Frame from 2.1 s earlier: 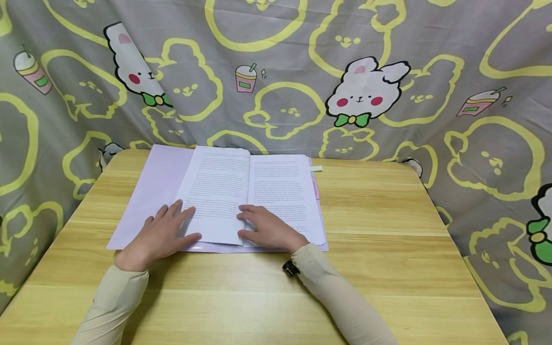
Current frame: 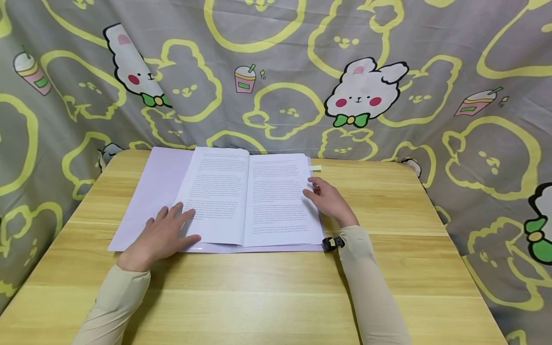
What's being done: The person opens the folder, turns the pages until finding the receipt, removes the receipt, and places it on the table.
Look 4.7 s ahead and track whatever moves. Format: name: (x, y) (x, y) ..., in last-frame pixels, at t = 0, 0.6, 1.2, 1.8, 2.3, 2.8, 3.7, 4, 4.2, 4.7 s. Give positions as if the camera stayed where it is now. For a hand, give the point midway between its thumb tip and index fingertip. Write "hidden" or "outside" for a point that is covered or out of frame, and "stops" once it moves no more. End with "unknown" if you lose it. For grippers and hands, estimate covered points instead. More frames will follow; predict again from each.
small-print page with blank back: (281, 197) (282, 197) (281, 196) (279, 196) (278, 197) (273, 197) (277, 195) (274, 194) (271, 194) (263, 193)
right hand: (307, 185) (307, 182) (310, 180) (302, 186) (301, 192) (293, 189) (278, 183) (275, 186) (272, 190) (268, 196)

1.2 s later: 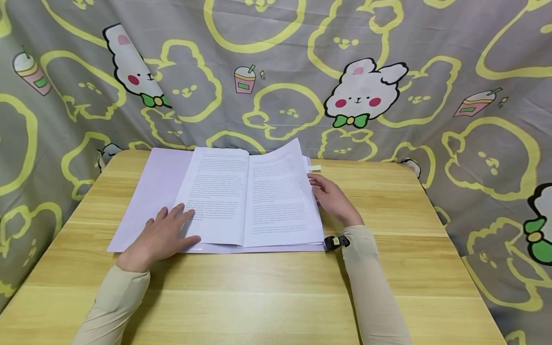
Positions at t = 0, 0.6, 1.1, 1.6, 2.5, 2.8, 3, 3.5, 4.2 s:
small-print page with blank back: (281, 196) (279, 196) (278, 198) (273, 197) (277, 195) (274, 194) (271, 194) (263, 193) (256, 194)
right hand: (309, 181) (302, 186) (300, 193) (293, 189) (277, 184) (275, 186) (271, 191) (267, 197) (263, 200)

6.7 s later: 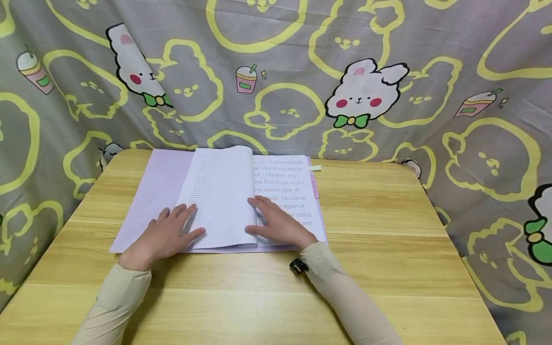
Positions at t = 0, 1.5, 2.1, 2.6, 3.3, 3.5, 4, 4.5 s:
right hand: (246, 215) (242, 223) (243, 224) (248, 219) (273, 198) (280, 191) (300, 182) (307, 183)

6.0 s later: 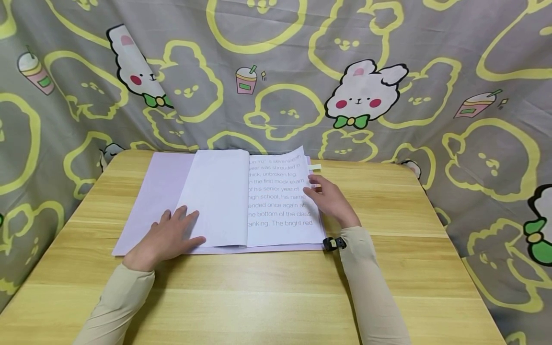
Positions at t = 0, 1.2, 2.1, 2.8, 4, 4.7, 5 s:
white page with large print: (281, 197) (279, 196) (272, 196) (273, 193) (256, 189) (247, 190) (243, 190)
right hand: (307, 182) (304, 177) (289, 176) (279, 181) (266, 194) (263, 199) (260, 201)

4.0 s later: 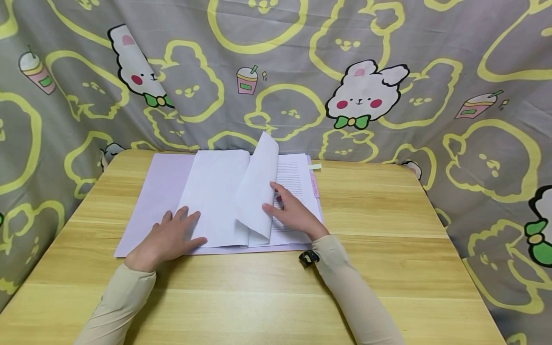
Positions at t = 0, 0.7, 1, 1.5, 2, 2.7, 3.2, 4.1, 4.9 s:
white page with large print: (257, 189) (247, 190) (244, 190) (251, 188) (241, 188) (232, 187) (227, 189) (220, 194) (218, 198)
right hand: (267, 194) (263, 199) (260, 202) (260, 196) (252, 206) (246, 214) (244, 217) (240, 222) (241, 228)

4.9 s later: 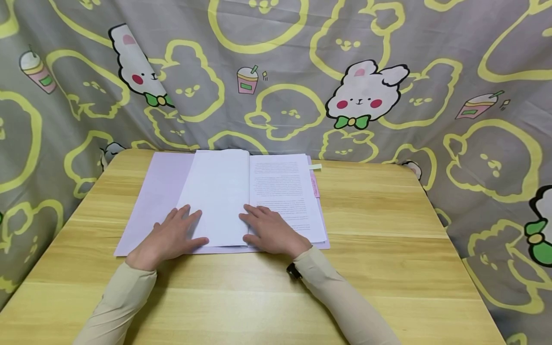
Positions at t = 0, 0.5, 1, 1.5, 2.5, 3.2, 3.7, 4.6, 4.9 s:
right hand: (241, 227) (250, 218) (270, 203) (298, 187) (306, 184) (309, 182) (308, 179) (293, 176) (287, 179)

